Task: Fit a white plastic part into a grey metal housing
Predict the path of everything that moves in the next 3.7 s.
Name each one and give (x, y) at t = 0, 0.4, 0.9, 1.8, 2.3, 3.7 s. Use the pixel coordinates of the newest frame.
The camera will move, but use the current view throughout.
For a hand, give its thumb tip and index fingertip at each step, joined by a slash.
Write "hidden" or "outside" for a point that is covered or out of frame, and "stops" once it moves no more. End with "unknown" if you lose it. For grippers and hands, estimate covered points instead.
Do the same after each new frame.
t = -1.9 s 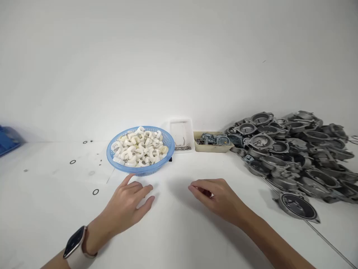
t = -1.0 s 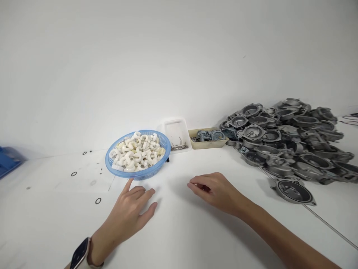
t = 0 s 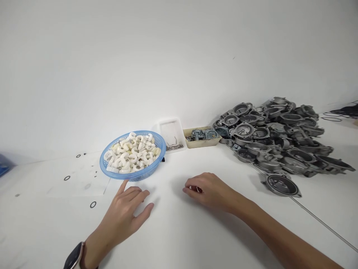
left hand: (148, 203)/(150, 196) (148, 207)/(150, 196) (150, 209)/(153, 203) (153, 216)/(156, 215) (154, 217)/(156, 215) (146, 200)/(149, 201)
right hand: (187, 187)/(197, 197) (187, 187)/(193, 196) (188, 188)/(186, 190) (190, 189)/(191, 197) (190, 191)/(190, 197) (188, 186)/(196, 195)

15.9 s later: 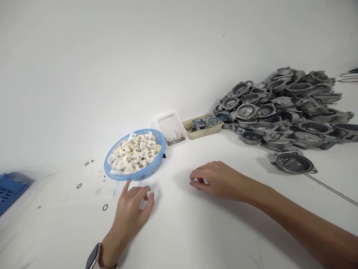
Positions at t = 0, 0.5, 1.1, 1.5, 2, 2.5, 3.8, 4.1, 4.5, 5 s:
grey metal housing: hidden hidden hidden hidden hidden hidden (91, 177) (91, 177) (101, 175) (100, 175)

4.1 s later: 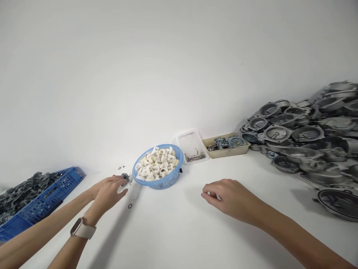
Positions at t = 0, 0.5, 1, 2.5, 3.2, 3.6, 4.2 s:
grey metal housing: (125, 178) (128, 180) (128, 180) (179, 215) (182, 221) (180, 208) (178, 220)
left hand: (126, 188)/(127, 183) (129, 181)/(130, 172) (128, 180)/(128, 174) (187, 241)/(184, 200) (198, 239)/(191, 197) (200, 233)/(195, 202) (189, 237)/(184, 214)
right hand: (207, 191)/(216, 204) (211, 190)/(218, 203) (212, 189)/(219, 201) (201, 238)/(186, 210) (169, 158)/(169, 160) (169, 155)/(169, 158) (175, 202)/(185, 203)

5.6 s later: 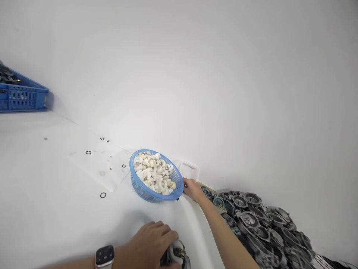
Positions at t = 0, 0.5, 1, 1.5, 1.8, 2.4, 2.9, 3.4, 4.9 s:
grey metal housing: (178, 257) (176, 256) (179, 265) (177, 268) outside outside (177, 263) (178, 265) outside
white plastic float: (177, 249) (176, 251) (175, 257) (173, 260) (163, 262) (175, 265) (175, 258) (176, 261) (180, 265)
thin metal pin: hidden hidden (187, 252) (188, 257) (186, 263) hidden hidden hidden hidden
left hand: outside/(175, 244) outside/(177, 245) (176, 268)/(177, 253) (170, 267)/(175, 248) outside/(163, 246) outside/(170, 249) (171, 266)/(173, 248) (173, 268)/(171, 249) (176, 263)/(173, 242)
right hand: (184, 187)/(180, 185) (189, 186)/(187, 183) (190, 245)/(186, 225) (191, 251)/(183, 234) (190, 256)/(183, 241) outside/(181, 245) outside/(180, 245) outside/(180, 249) outside/(168, 249)

